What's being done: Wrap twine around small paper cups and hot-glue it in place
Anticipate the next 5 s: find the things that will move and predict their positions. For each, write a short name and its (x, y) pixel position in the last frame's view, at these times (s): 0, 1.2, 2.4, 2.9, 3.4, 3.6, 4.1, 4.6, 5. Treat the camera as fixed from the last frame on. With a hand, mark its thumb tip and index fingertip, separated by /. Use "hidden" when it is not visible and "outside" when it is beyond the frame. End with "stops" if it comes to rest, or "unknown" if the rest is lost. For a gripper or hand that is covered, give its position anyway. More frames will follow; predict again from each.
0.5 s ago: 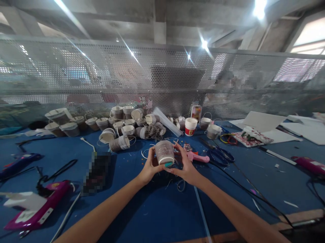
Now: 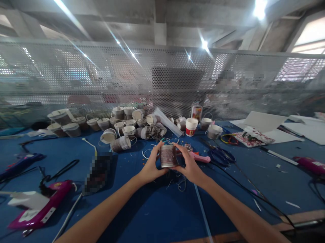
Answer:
twine-wrapped paper cup: (168, 156) (157, 147) stops
pink hot glue gun: (196, 157) (191, 155) (189, 154) stops
left hand: (168, 169)/(162, 142) (159, 153)/(151, 139) (160, 157)/(150, 139) stops
right hand: (172, 167)/(174, 144) (198, 164)/(196, 152) (184, 158)/(183, 163) (180, 160)/(178, 162) (180, 160)/(182, 165) (180, 160)/(184, 166) (181, 159)/(186, 166) stops

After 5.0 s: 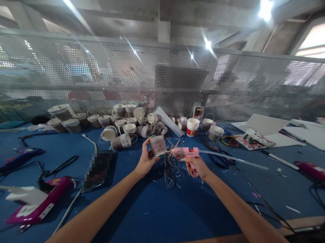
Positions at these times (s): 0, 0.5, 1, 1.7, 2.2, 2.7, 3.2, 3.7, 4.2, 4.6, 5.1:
twine-wrapped paper cup: (158, 145) (158, 145) (157, 145) (160, 146) (163, 147) (166, 150) (167, 151) (166, 151) (166, 151) (167, 151) (166, 157)
pink hot glue gun: (187, 154) (188, 153) (192, 149) (187, 156) (192, 157) stops
left hand: (160, 157)/(151, 139) (161, 156)/(151, 138) (160, 156)/(150, 138) (160, 156)/(150, 136) (164, 159)/(154, 137) (165, 162)/(160, 140) (167, 164)/(160, 143) (166, 163)/(159, 144) (165, 161)/(159, 145) (166, 162)/(159, 140) (162, 155)/(164, 147)
right hand: (183, 158)/(187, 164) (185, 157)/(190, 164) (186, 153)/(187, 159) (189, 160)/(188, 143) (178, 160)/(173, 171) (184, 150)/(184, 159) (182, 153)/(182, 161) (180, 155)/(180, 162) (177, 155)/(177, 162) (173, 165)/(177, 145) (171, 168)/(173, 147)

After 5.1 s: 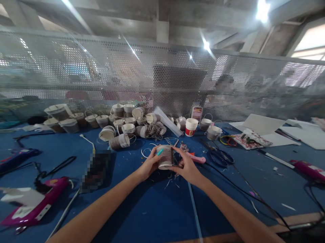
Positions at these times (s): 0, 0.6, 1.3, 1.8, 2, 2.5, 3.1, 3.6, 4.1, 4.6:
twine-wrapped paper cup: (165, 157) (162, 162) (155, 152) (153, 149) stops
pink hot glue gun: (191, 157) (191, 157) (191, 157) (186, 157) (187, 154) (192, 145) (183, 153) (183, 154) (184, 153) (186, 151)
left hand: (161, 155)/(163, 147) (160, 155)/(164, 151) (150, 148)/(156, 146) (154, 153)/(151, 137) (152, 149)/(150, 136) (152, 151)/(152, 142) stops
right hand: (170, 168)/(172, 147) (174, 167)/(174, 149) (187, 152)/(186, 146) (191, 163)/(193, 155) (191, 158)/(193, 153) (189, 148)/(186, 153) (179, 158)/(179, 164) (178, 159)/(180, 166) (179, 158)/(180, 164) (181, 155)/(186, 165)

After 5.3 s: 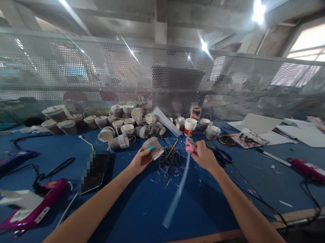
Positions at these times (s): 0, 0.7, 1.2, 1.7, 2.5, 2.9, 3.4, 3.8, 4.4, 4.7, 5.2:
twine-wrapped paper cup: (153, 148) (159, 154) (160, 155) (160, 155) (159, 153) (159, 153) (158, 153) (159, 154) (158, 151) (159, 155) (161, 162)
left hand: (151, 150)/(151, 144) (157, 156)/(161, 146) (157, 157)/(162, 148) (156, 155)/(161, 149) (154, 154)/(159, 148) (153, 153)/(158, 148) (152, 154)/(158, 148) (151, 157)/(157, 150) (150, 152)/(157, 149) (149, 152)/(158, 149) (152, 158)/(163, 151)
right hand: (193, 151)/(194, 148) (179, 154)/(174, 159) (176, 156)/(177, 168) (177, 154)/(171, 165) (178, 155)/(180, 168) (182, 149)/(181, 158) (177, 151)/(178, 161) (171, 158)/(173, 165) (179, 149)/(175, 157) (178, 152)/(176, 154) (177, 159)/(170, 159)

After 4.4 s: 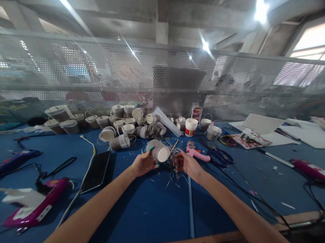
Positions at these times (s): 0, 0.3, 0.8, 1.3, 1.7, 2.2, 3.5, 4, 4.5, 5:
twine-wrapped paper cup: (158, 151) (159, 155) (162, 162) (164, 157) (162, 161) (160, 154) (157, 147) stops
pink hot glue gun: (194, 153) (194, 153) (194, 153) (194, 153) (194, 153) (194, 153) (194, 146) (189, 149) stops
left hand: (150, 152)/(157, 149) (150, 152)/(159, 149) (153, 158)/(164, 151) (153, 150)/(162, 145) (154, 156)/(162, 152) (157, 160)/(159, 143) (158, 156)/(151, 142) (156, 155)/(154, 146) stops
right hand: (180, 149)/(176, 157) (179, 152)/(177, 155) (178, 159)/(171, 159) (186, 152)/(174, 159) (179, 153)/(174, 158) (181, 151)/(180, 148) (187, 149)/(186, 150) (182, 154)/(180, 154) stops

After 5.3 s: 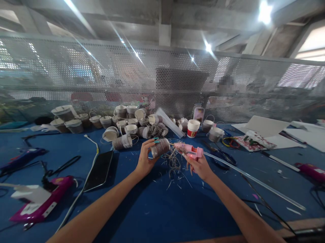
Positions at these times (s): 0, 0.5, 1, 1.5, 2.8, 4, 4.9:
pink hot glue gun: (190, 150) (190, 150) (191, 150) (190, 150) (192, 150) (188, 157) (188, 157)
right hand: (184, 156)/(181, 155) (184, 156)/(182, 157) (184, 155)/(183, 157) (184, 156)/(182, 156) (186, 155)/(183, 154) (169, 155)/(176, 161) (163, 134)/(165, 141)

